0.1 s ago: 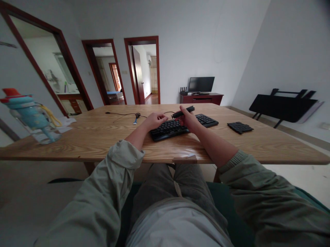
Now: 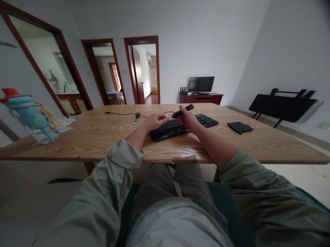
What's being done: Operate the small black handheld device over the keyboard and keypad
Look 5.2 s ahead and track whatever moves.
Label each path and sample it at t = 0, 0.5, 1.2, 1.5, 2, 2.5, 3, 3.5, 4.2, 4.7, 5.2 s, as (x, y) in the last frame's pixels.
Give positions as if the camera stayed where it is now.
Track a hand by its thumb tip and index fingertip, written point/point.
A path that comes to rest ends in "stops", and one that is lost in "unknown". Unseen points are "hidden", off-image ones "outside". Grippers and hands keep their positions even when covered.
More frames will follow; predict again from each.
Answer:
black handheld keycap puller tool: (183, 111) (178, 117) (179, 117) (178, 118) (178, 118) (178, 118) (177, 119) (172, 116) (166, 113) (159, 113) (163, 111)
left hand: (169, 120)/(168, 122) (162, 128)/(160, 126) (162, 131)/(161, 129) (161, 131)/(161, 130) (161, 132)/(160, 132) (161, 133)/(160, 132) (161, 134)/(159, 133) (162, 134)/(159, 132) (152, 117)/(151, 120) (155, 120)/(155, 122) unknown
right hand: (179, 106)/(176, 115) (170, 121)/(169, 121) (171, 122)/(170, 123) (170, 122)/(170, 124) (170, 122)/(170, 123) (170, 124)/(169, 124) (172, 128)/(167, 125) (164, 116)/(165, 121) (157, 113)/(161, 120) (154, 115)/(154, 121) (156, 113)/(158, 120)

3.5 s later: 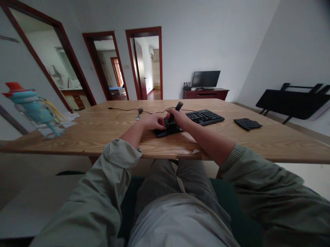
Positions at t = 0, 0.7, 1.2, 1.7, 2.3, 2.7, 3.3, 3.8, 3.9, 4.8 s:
black handheld keycap puller tool: (176, 111) (170, 108) (162, 108) (166, 106) (195, 98) (191, 119) (264, 102) (278, 129) stops
small black keycap: hidden hidden hidden hidden (187, 108) (209, 113) (238, 118) (266, 124) (266, 124) (259, 133)
left hand: (165, 130)/(162, 128) (155, 112)/(154, 115) (158, 116)/(158, 118) unknown
right hand: (168, 111)/(168, 117) (160, 108)/(164, 115) (157, 110)/(157, 117) (159, 108)/(162, 115) (185, 95)/(184, 102) (186, 125)/(189, 124) (252, 110)/(258, 108) (266, 134)/(272, 130) (267, 134)/(271, 130) (269, 136)/(263, 131)

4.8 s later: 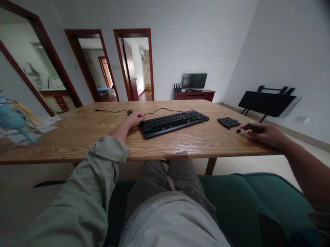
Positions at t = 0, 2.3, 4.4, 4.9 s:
black handheld keycap puller tool: (254, 128) (241, 129) (243, 129) (219, 102)
right hand: (246, 133)/(242, 129) (238, 132)/(235, 128) (238, 131)/(237, 128) (205, 106)/(202, 108)

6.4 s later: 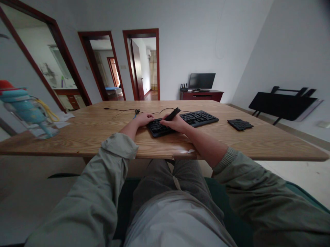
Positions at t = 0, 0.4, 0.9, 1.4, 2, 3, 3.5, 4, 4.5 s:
black handheld keycap puller tool: (172, 115) (171, 114) (171, 113) (172, 114) (179, 110) stops
left hand: (155, 120)/(155, 121) (155, 120)/(155, 121) (155, 120)/(154, 121) (156, 119)/(155, 119) (163, 116)/(162, 118) (158, 113)/(160, 114) (161, 116)/(161, 117) (162, 115)/(162, 118) (164, 119)/(163, 116)
right hand: (160, 122)/(163, 122) (159, 120)/(162, 122) (159, 119)/(165, 125) (160, 120)/(163, 120) (169, 110)/(170, 114) stops

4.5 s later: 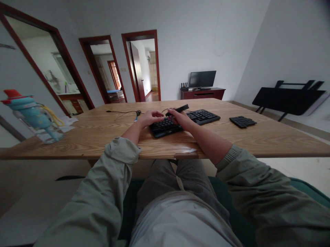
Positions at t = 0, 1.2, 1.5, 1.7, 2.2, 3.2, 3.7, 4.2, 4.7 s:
black handheld keycap puller tool: (178, 110) (176, 111) (179, 108) (178, 109) (174, 112) (171, 114) (172, 116) (171, 116) (169, 116)
left hand: (165, 119)/(164, 117) (156, 109)/(158, 111) (153, 107)/(156, 109) (154, 108)/(156, 111) (156, 111)/(157, 115) (156, 113)/(157, 116) (157, 114)/(157, 118) (157, 114)/(157, 118) (158, 116)/(157, 119)
right hand: (168, 110)/(169, 114) (165, 113)/(166, 116) (171, 109)/(173, 114) (168, 113)/(170, 118) (163, 116)/(169, 122) (161, 121)/(164, 124) (161, 123)/(163, 121) (160, 122)/(163, 120) (158, 122)/(160, 120)

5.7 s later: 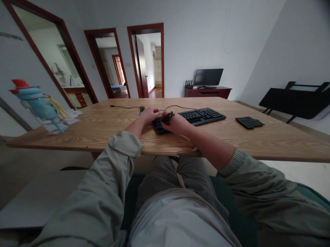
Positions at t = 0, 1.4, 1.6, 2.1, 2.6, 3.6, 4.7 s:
black handheld keycap puller tool: (168, 118) (163, 115) (166, 113) (168, 116) (177, 114) stops
left hand: (162, 114)/(160, 117) (161, 115)/(160, 117) (162, 114)/(160, 117) (165, 117)/(163, 120) (161, 122)/(164, 122) (161, 122)/(164, 124) (163, 125)/(166, 122)
right hand: (164, 124)/(162, 117) (161, 125)/(158, 121) (163, 124)/(159, 121) (164, 125)/(160, 123) (166, 124)/(165, 121) (166, 111)/(167, 121) (164, 115)/(165, 120)

